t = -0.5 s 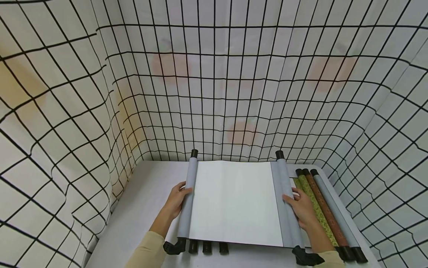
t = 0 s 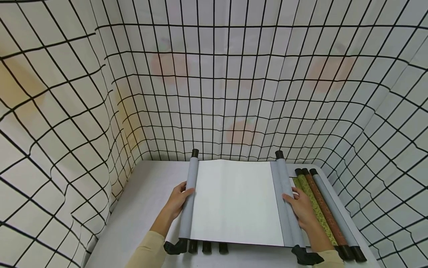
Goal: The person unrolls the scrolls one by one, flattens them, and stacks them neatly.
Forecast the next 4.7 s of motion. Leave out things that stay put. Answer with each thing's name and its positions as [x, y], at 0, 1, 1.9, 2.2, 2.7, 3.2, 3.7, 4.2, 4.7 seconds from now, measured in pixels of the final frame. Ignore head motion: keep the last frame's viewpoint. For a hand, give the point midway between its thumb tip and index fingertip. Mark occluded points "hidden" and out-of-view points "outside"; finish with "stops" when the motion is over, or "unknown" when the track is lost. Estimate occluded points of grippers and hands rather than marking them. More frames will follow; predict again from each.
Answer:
left hand: [197, 184] [193, 183] [190, 187] [189, 186] [191, 185] [187, 184] [190, 186] [187, 189] [185, 188]
right hand: [288, 190] [288, 190] [292, 190] [292, 190] [292, 190] [294, 190] [296, 190] [298, 190] [300, 191]

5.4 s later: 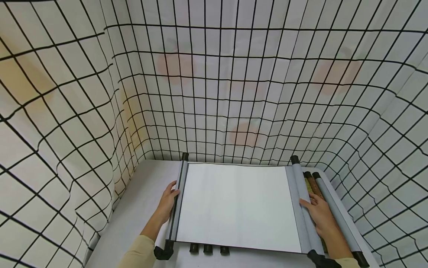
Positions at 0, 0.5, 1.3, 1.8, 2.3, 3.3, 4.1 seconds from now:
left hand: [182, 185] [184, 187] [184, 188] [185, 189] [189, 191] [195, 193] unknown
right hand: [307, 194] [307, 194] [309, 195] [307, 200] [308, 200] [311, 205] unknown

